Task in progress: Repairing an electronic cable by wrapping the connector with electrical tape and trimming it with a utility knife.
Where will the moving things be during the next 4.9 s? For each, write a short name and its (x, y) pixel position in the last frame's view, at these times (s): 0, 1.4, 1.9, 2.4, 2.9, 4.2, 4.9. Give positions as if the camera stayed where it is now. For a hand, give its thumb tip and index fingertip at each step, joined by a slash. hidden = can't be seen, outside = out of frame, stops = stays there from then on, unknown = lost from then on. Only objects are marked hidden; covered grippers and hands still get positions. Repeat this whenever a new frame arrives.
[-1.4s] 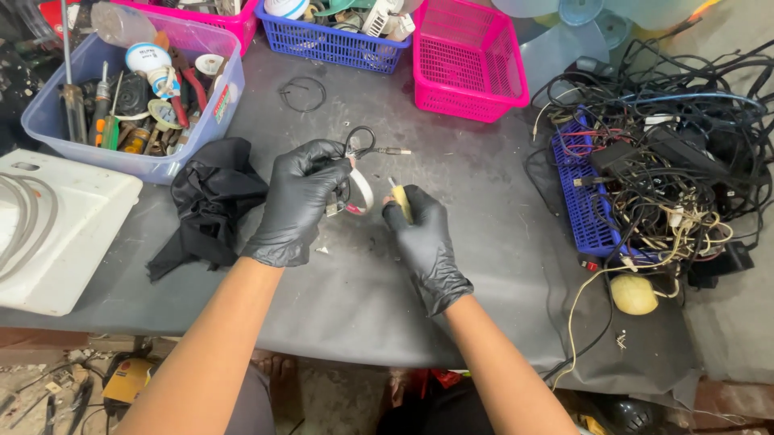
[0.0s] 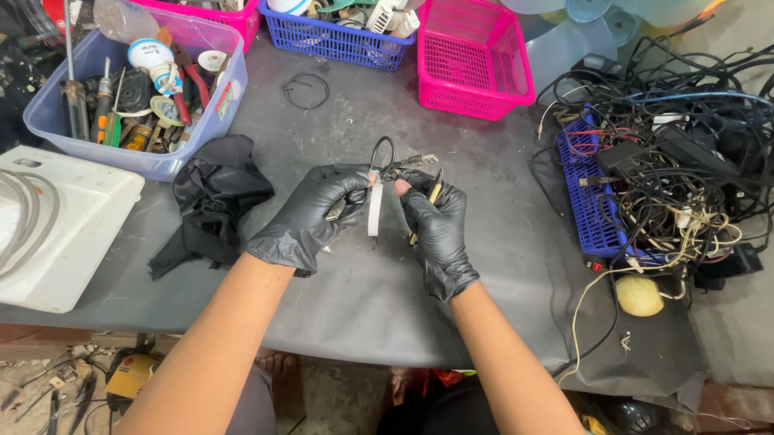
black USB cable: (377, 172) (369, 161) (359, 153) (354, 156) (347, 155) (355, 158) (356, 154)
roll of tape: (375, 208) (369, 199) (364, 190) (375, 185) (376, 184) (381, 182) (361, 184)
yellow utility knife: (428, 203) (407, 215) (405, 212) (415, 208) (415, 209) (417, 207) (403, 192)
left hand: (374, 180)/(367, 182) (372, 169)/(374, 169) (373, 169)/(375, 155) (351, 161)/(355, 148) (350, 186)/(354, 149) (332, 188)/(334, 174) (332, 176)/(323, 139)
right hand: (394, 183)/(397, 182) (382, 193)/(370, 190) (373, 198)/(373, 198) (386, 188)/(386, 193) (384, 190)/(386, 193) (387, 191)/(391, 192) (397, 193)/(388, 189)

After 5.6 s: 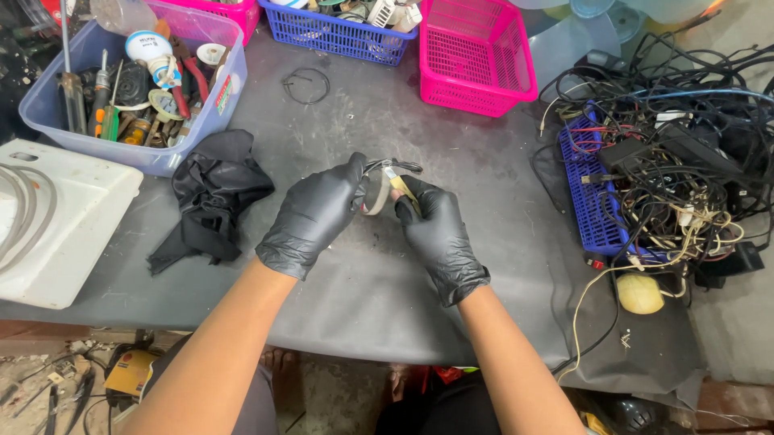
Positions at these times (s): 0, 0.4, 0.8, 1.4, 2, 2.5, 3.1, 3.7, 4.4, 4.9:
black USB cable: (379, 164) (380, 167) (373, 161) (366, 145) (375, 150) (363, 147) (358, 149) (343, 148) (318, 160) (320, 162)
roll of tape: (376, 191) (380, 187) (378, 189) (376, 171) (380, 165) (377, 178) (372, 171) (355, 173) (337, 167) (331, 157)
yellow utility knife: (403, 191) (401, 189) (394, 180) (429, 183) (409, 177) (406, 184) (412, 182) (374, 175) (316, 177) (298, 172)
left hand: (353, 191)/(355, 155) (364, 192)/(364, 178) (364, 181)/(357, 170) (352, 168)/(353, 164) (368, 166)/(364, 188) (358, 154)/(366, 172) (353, 159)/(353, 176) (340, 155)/(341, 165) (313, 164)/(319, 180) (328, 169)/(325, 185)
right hand: (388, 192)/(393, 180) (392, 186)/(389, 186) (378, 175)/(375, 184) (383, 172)/(392, 166) (380, 169)/(385, 176) (374, 174)/(382, 186) (376, 176)/(391, 172) (376, 174)/(367, 168) (334, 186)/(337, 172) (336, 196)/(335, 176)

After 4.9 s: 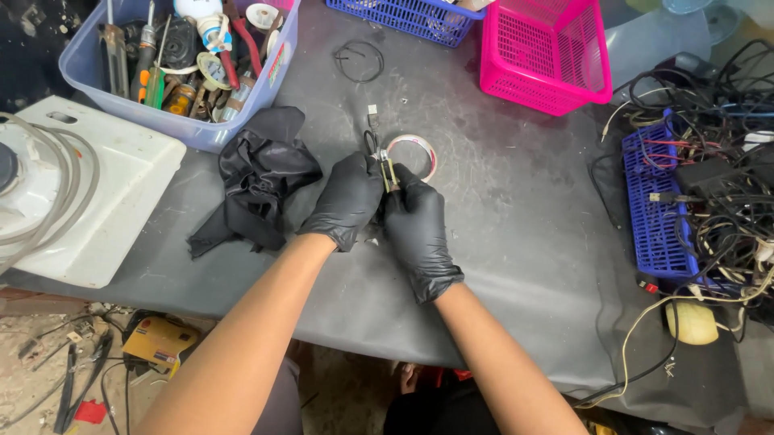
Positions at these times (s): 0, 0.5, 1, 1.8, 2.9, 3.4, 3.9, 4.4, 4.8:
black USB cable: (373, 150) (369, 148) (362, 154) (374, 147) (406, 144) (412, 152) (392, 147) (392, 156) (382, 139)
roll of tape: (410, 160) (410, 160) (410, 160) (410, 160) (410, 160) hidden hidden hidden (429, 170)
yellow utility knife: (389, 176) hidden hidden (450, 183) (504, 208) stops
left hand: (381, 159)/(374, 175) (373, 157)/(372, 176) (366, 152)/(371, 171) (370, 159)/(365, 151) (405, 156)/(410, 167) (416, 161)/(416, 183) (394, 147)/(401, 165) (402, 148)/(400, 175) (383, 141)/(389, 158)
right hand: (389, 190)/(389, 167) (369, 191)/(380, 172) (375, 190)/(384, 177) (441, 171)/(432, 168) (411, 169)/(408, 159) (414, 160)/(416, 158) (395, 162)/(392, 168) (395, 166)/(390, 161) (385, 185)/(408, 135)

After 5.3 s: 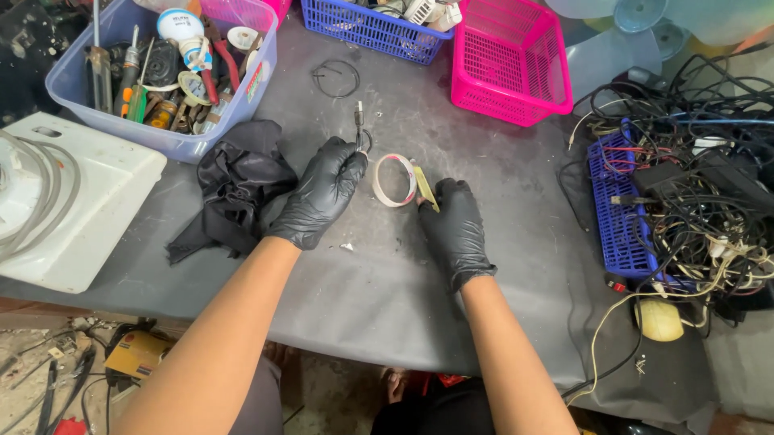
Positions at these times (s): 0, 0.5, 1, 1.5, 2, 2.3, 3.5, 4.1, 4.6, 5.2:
black USB cable: (362, 146) (355, 147) (358, 159) (366, 168) (366, 163) (364, 164) (367, 159) (331, 138) (332, 137) (379, 169)
roll of tape: (394, 180) (382, 171) (379, 165) (407, 171) stops
yellow utility knife: (426, 191) (439, 181) (414, 170) (466, 169) (459, 182) (458, 174) (371, 188) (374, 190) (407, 180) hidden
left hand: (367, 158)/(364, 154) (365, 162)/(355, 158) (365, 169)/(366, 171) (378, 185)/(369, 180) (368, 179)/(365, 176) (367, 178)/(365, 176) (366, 176)/(365, 169) (331, 147)/(334, 138) (335, 140)/(332, 143) (382, 180)/(382, 178)
right hand: (419, 201)/(434, 196) (436, 185)/(435, 186) (382, 178)/(405, 181) (456, 165)/(458, 170) (456, 166)/(436, 177) (455, 163)/(437, 180) (373, 202)/(376, 184) (379, 206)/(380, 190) (402, 195)/(402, 182) (403, 185)/(425, 138)

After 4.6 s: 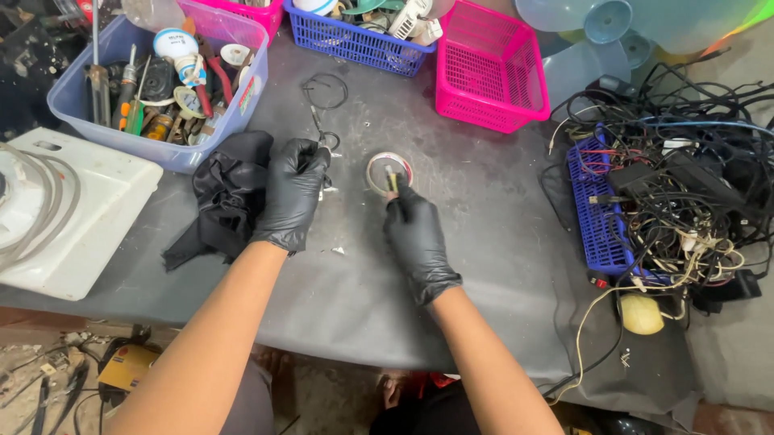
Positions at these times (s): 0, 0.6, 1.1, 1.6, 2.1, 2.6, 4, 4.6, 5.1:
black USB cable: (324, 147) (369, 176) (378, 194) (381, 191) (388, 193) (390, 183) (398, 189) (401, 183) (402, 183)
yellow utility knife: (393, 185) hidden hidden hidden (447, 171) stops
left hand: (327, 150)/(324, 153) (371, 187)/(371, 185) (377, 211)/(382, 188) (377, 213)/(377, 194) (382, 204)/(380, 194) (389, 195)/(391, 183) (397, 191)/(398, 171) (395, 182)/(393, 174) (397, 178)/(396, 173)
right hand: (390, 200)/(391, 189) (391, 192)/(411, 147) (390, 206)/(384, 181) (382, 194)/(389, 187) (387, 188)/(394, 186) (387, 183)/(396, 183) (404, 183)/(408, 185) (409, 179)/(415, 179) (409, 179)/(413, 180)

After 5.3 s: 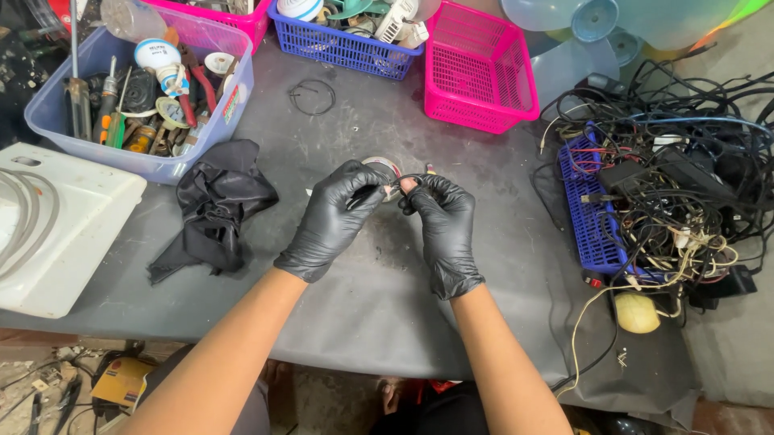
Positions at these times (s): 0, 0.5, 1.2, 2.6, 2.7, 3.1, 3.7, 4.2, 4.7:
black USB cable: (392, 186) (397, 185) (400, 189) (343, 152) (345, 152) (366, 174) (375, 202) (379, 203) (331, 146)
empty pink plastic basket: (479, 69) (479, 69) (479, 69) (479, 69) (479, 69) (478, 81) (476, 95) (352, 100) (326, 86)
left hand: (391, 184)/(393, 181) (395, 190)/(389, 191) (402, 196)/(389, 194) (348, 153)/(346, 142) (346, 160)/(345, 150) (363, 176)/(371, 169) (374, 203)/(373, 206) (381, 203)/(378, 206) (332, 151)/(331, 136)
right hand: (401, 177)/(404, 179) (402, 176)/(402, 180) (409, 178)/(412, 180) (355, 177)/(357, 169) (410, 135)/(428, 106) (429, 130)/(456, 125) (486, 189)/(484, 171) (431, 172)/(417, 156) (398, 145)/(387, 113)

